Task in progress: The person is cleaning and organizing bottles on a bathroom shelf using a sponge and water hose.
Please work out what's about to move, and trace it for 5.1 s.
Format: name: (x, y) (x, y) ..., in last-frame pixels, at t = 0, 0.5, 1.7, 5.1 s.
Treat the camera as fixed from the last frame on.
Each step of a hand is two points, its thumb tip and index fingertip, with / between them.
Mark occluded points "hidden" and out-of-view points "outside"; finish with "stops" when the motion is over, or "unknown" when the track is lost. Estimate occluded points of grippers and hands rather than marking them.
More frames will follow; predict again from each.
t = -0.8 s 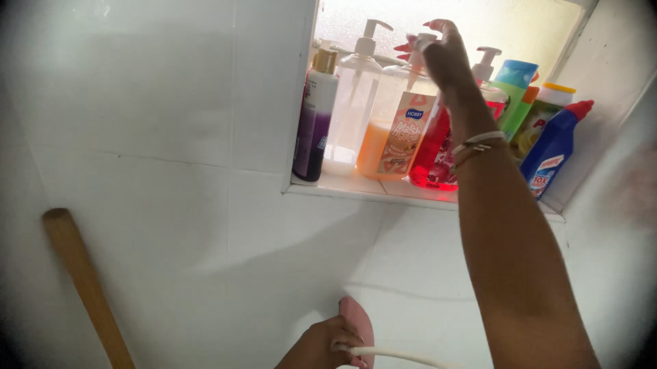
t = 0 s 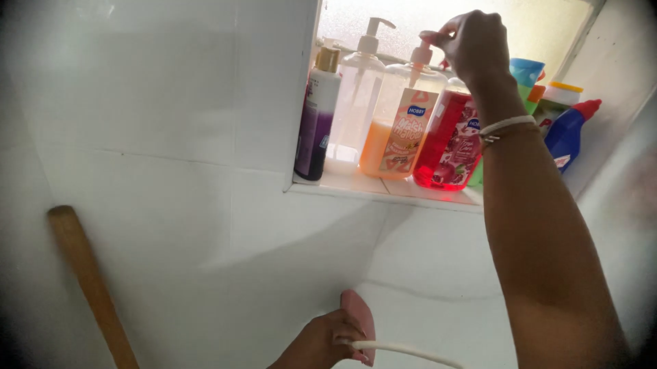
pink scrubbing sponge: (359, 323) (374, 312) (374, 310) hidden
white water hose: (411, 351) (421, 349) (412, 341) outside
peach soap pump bottle: (401, 123) (389, 124) (385, 126) (415, 123)
left hand: (359, 357)/(362, 347) (377, 341)/(376, 338) (372, 342)/(375, 325) unknown
right hand: (429, 35)/(435, 33) (402, 41)/(436, 39) (376, 80)/(421, 25) (475, 15)/(473, 15)

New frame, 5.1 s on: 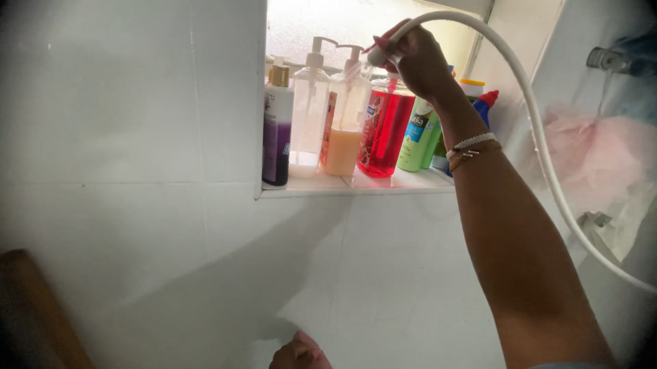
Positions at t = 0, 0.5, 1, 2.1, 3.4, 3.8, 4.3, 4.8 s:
pink scrubbing sponge: hidden hidden (310, 345) (333, 225) (311, 301) (300, 334) (304, 343) (311, 352)
white water hose: (528, 92) (515, 98) (554, 88) (514, 89) (537, 82) (532, 90) (517, 110) (548, 134)
right hand: (387, 36)/(386, 36) (357, 18)/(359, 22) (401, 38)/(412, 42) outside (400, 31)/(399, 32) (391, 48)/(394, 49) (391, 58)/(389, 63) (434, 74)/(426, 80)

